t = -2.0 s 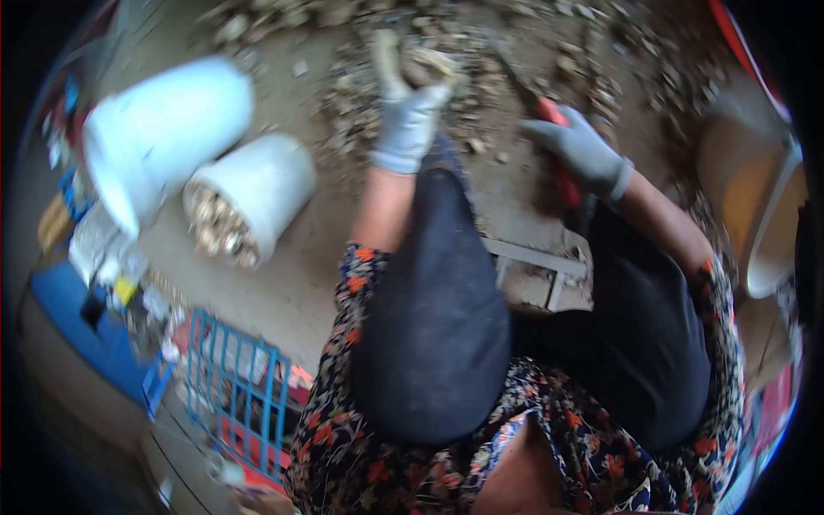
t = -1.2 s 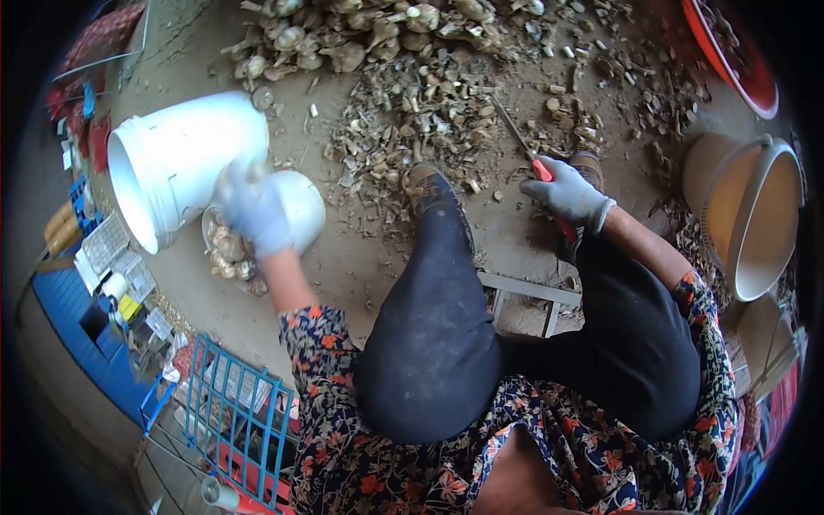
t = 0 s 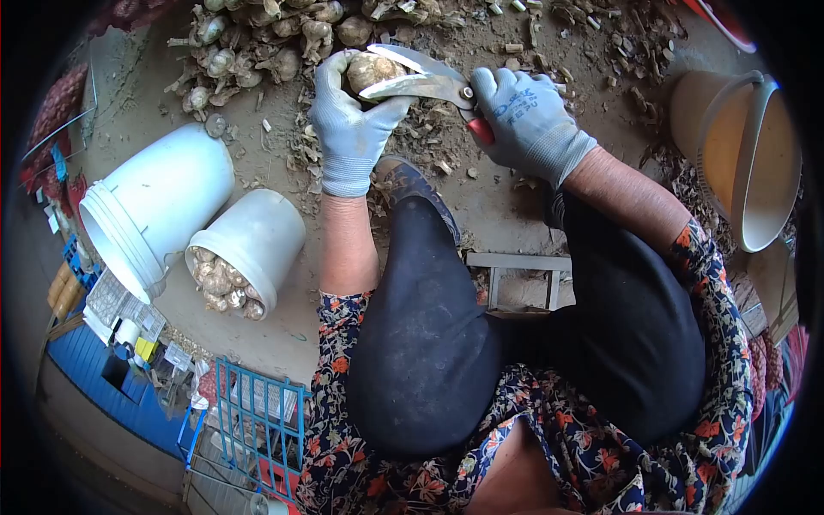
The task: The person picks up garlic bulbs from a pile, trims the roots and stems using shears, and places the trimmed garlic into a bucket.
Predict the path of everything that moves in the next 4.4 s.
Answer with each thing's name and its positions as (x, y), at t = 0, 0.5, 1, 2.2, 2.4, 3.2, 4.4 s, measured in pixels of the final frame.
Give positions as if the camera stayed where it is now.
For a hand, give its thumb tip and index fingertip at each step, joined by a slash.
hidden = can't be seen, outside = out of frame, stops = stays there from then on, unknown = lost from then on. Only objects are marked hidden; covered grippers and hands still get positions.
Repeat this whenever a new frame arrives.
red-handled shears: (461, 93) (485, 92) (460, 128) (496, 116) (500, 119) (465, 100) (488, 114)
garlic bulb: (372, 73) (376, 79) (383, 98) hidden hidden hidden hidden
large garlic bulb: (317, 36) (317, 36) (317, 36) (320, 31) (325, 65) (294, 88) (375, 124)
left hand: (409, 93)/(357, 56) (403, 91)/(370, 64) (408, 120)/(379, 76) (339, 35)/(310, 37) (339, 77)/(320, 47) (301, 95)/(284, 80) (371, 156)/(391, 102)
right hand: (481, 117)/(489, 89) (487, 116)/(504, 106) (450, 162)/(470, 158) (489, 148)/(507, 150) (490, 148)/(506, 142) (485, 125)/(481, 97) (501, 140)/(510, 119)

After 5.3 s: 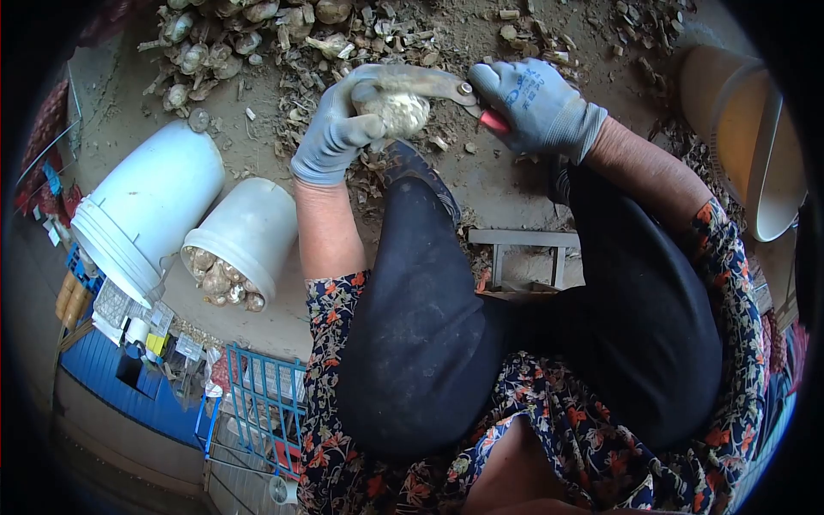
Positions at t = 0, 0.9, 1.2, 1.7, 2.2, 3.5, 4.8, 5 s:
red-handled shears: (463, 89) (474, 107) (501, 110) (510, 100) (527, 93) (519, 97) (552, 42) (556, 57)
large garlic bulb: (394, 111) (348, 125) (179, 334) (218, 280) (218, 280) (218, 280) hidden hidden
garlic bulb: hidden hidden hidden hidden hidden (207, 57) (406, 19) (424, 47)
left hand: (384, 134)/(402, 81) (356, 145)/(334, 103) (168, 334)/(167, 327) (218, 313)/(221, 302) (336, 35)/(321, 55) (217, 45)/(193, 61) (469, 30)/outside (478, 84)/(459, 19)
right hand: (488, 111)/(486, 84) (474, 137)/(478, 128) (492, 137)/(507, 145) (497, 129)/(511, 132) (527, 127)/(535, 116) (521, 121)/(528, 109) (555, 74)/(570, 51) (568, 77)/(579, 39)

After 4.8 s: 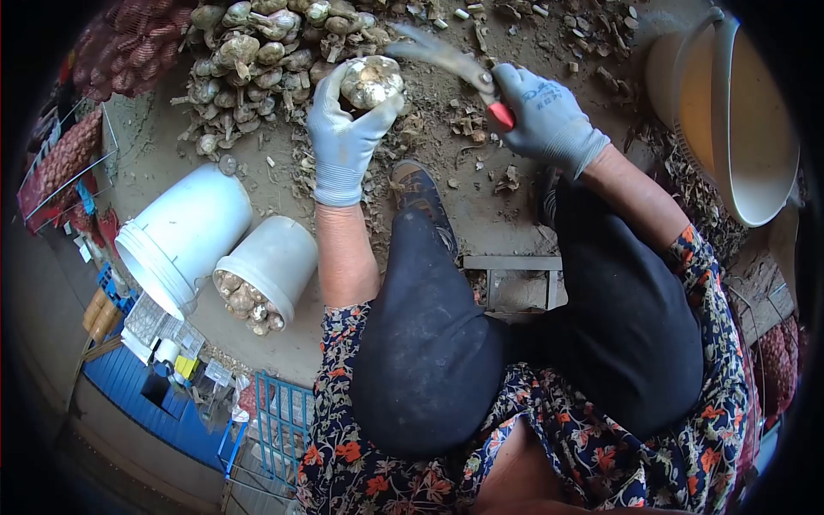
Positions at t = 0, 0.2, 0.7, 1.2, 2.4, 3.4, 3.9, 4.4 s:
red-handled shears: (483, 80) (481, 94) (483, 127) (495, 132) (571, 128) (625, 139) (508, 102) (469, 53)
beige bucket: (724, 116) (724, 116) (724, 116) (724, 116) (724, 116) (681, 47) (652, 59) (652, 59)
garlic bulb: (371, 82) (386, 105) (392, 131) (401, 142) (568, 8) outside stops
garlic bulb: hidden hidden hidden hidden hidden hidden (301, 8) (349, 31)
left hand: (396, 93)/(355, 61) (408, 135)/(395, 83) (406, 160)/(404, 109) (413, 172)/(418, 121) (675, 83)/outside (628, 69)/(590, 43) (311, 5)/(307, 24) (368, 48)/(347, 13)
right hand: (489, 108)/(502, 83) (498, 108)/(496, 72) (502, 141)/(499, 113) (514, 146)/(508, 117) (562, 144)/(570, 140) (627, 145)/(636, 128) (512, 126)/(524, 106) (476, 75)/(490, 63)

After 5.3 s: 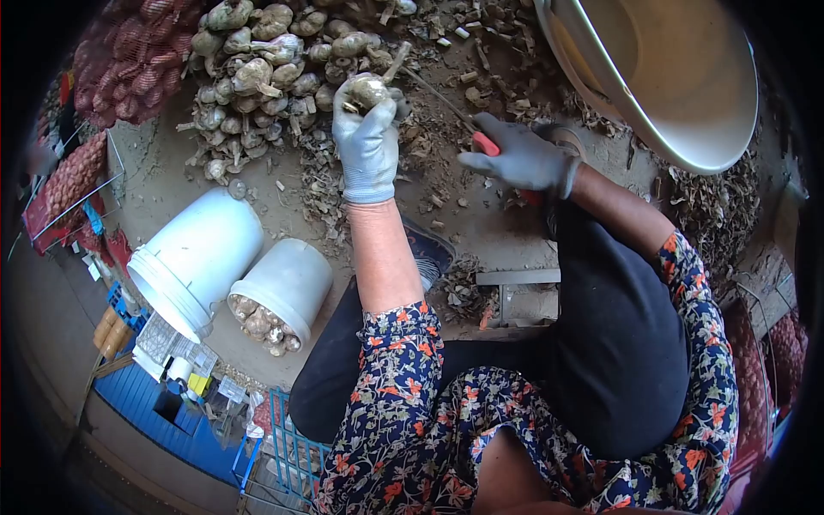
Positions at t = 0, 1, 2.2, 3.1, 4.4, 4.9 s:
red-handled shears: (474, 131) (508, 115) (475, 102) (515, 133) (510, 107) (504, 112)
garlic bulb: (350, 45) (350, 44) (404, 83) (581, 12) hidden hidden
garlic bulb: hidden hidden hidden hidden (402, 62) (423, 55)
left hand: (389, 101)/(369, 79) (371, 42)/(320, 55) (426, 103)/(383, 65) (515, 0)/outside (398, 77)/(398, 44) (416, 48)/(433, 33)
right hand: (461, 158)/(477, 137) (498, 140)/(511, 139) (478, 123)/(495, 106) (491, 151)/(507, 166) (499, 128)/(515, 117) (493, 135)/(507, 149)

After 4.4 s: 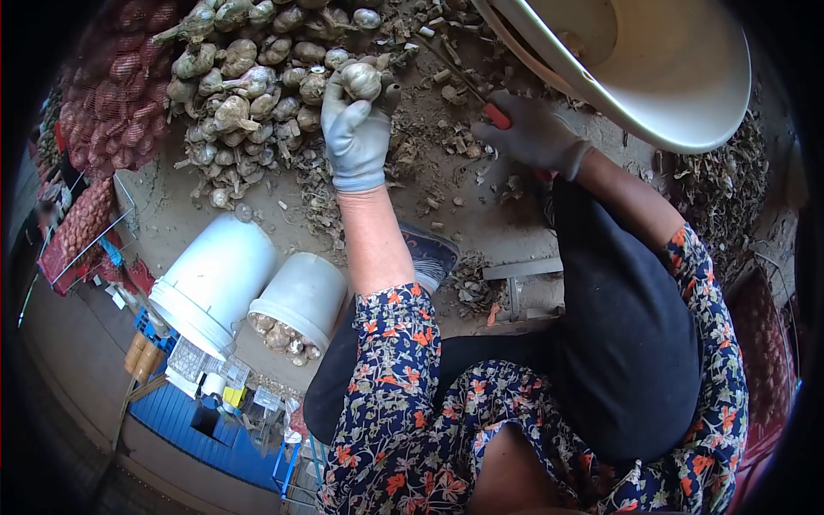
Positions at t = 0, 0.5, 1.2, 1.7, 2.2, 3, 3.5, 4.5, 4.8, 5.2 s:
red-handled shears: (484, 103) (476, 110) (475, 80) (462, 104) (470, 115) (485, 109) (479, 83) (484, 124) (474, 94) (480, 96)
garlic bulb: hidden hidden (383, 51) (391, 71) (376, 74) outside outside hidden hidden hidden
garlic bulb: hidden hidden hidden hidden hidden hidden (335, 4) (355, 75) (362, 52) hidden
left hand: (358, 98)/(354, 63) (358, 73)/(378, 49) (401, 60)/(373, 34) (407, 82)/(376, 53) (355, 83)/(372, 66) outside (344, 20)/(310, 1) (367, 90)/(344, 63) (408, 61)/(347, 37) outside
right hand: (475, 127)/(492, 111) (467, 137)/(486, 148) (481, 102)/(495, 85) (468, 125)/(485, 112) (464, 152)/(481, 149) (474, 133)/(497, 154) (469, 115)/(487, 121) (464, 144)/(485, 124) (460, 126)/(483, 128) (472, 126)/(489, 134)

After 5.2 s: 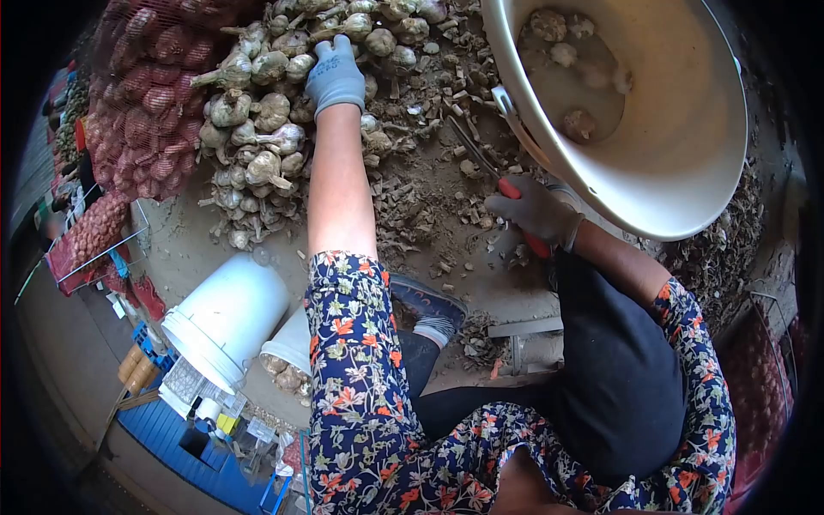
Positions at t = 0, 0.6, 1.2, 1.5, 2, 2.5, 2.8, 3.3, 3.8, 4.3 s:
red-handled shears: (497, 178) (477, 158) (473, 176) (483, 170) (474, 197) (529, 256) (495, 192) (459, 186) (474, 190) (480, 220)
garlic bulb: (330, 46) (375, 122) (394, 158) (392, 153) (398, 160) (518, 89) hidden hidden hidden hidden
garlic bulb: (263, 167) (263, 167) (263, 167) (263, 167) (263, 167) (263, 167) (259, 166) (371, 187) (404, 195) (404, 185)
left hand: (348, 61)/(342, 42) (389, 132)/(367, 106) (409, 177)/(386, 138) (419, 170)/(390, 137) (422, 156)/(387, 145) (496, 121)/(398, 81) (259, 156)/(235, 193) (398, 199)/(343, 172) (425, 217)/(391, 172) (414, 206)/(386, 168)
right hand: (488, 207)/(503, 213) (481, 183)/(494, 167) (481, 197)/(495, 171) (484, 201)/(501, 182) (457, 230)/(482, 203) (479, 215)/(493, 204) (485, 222)/(501, 217) (468, 208)/(481, 180) (486, 216)/(494, 193) (472, 251)/(488, 256)

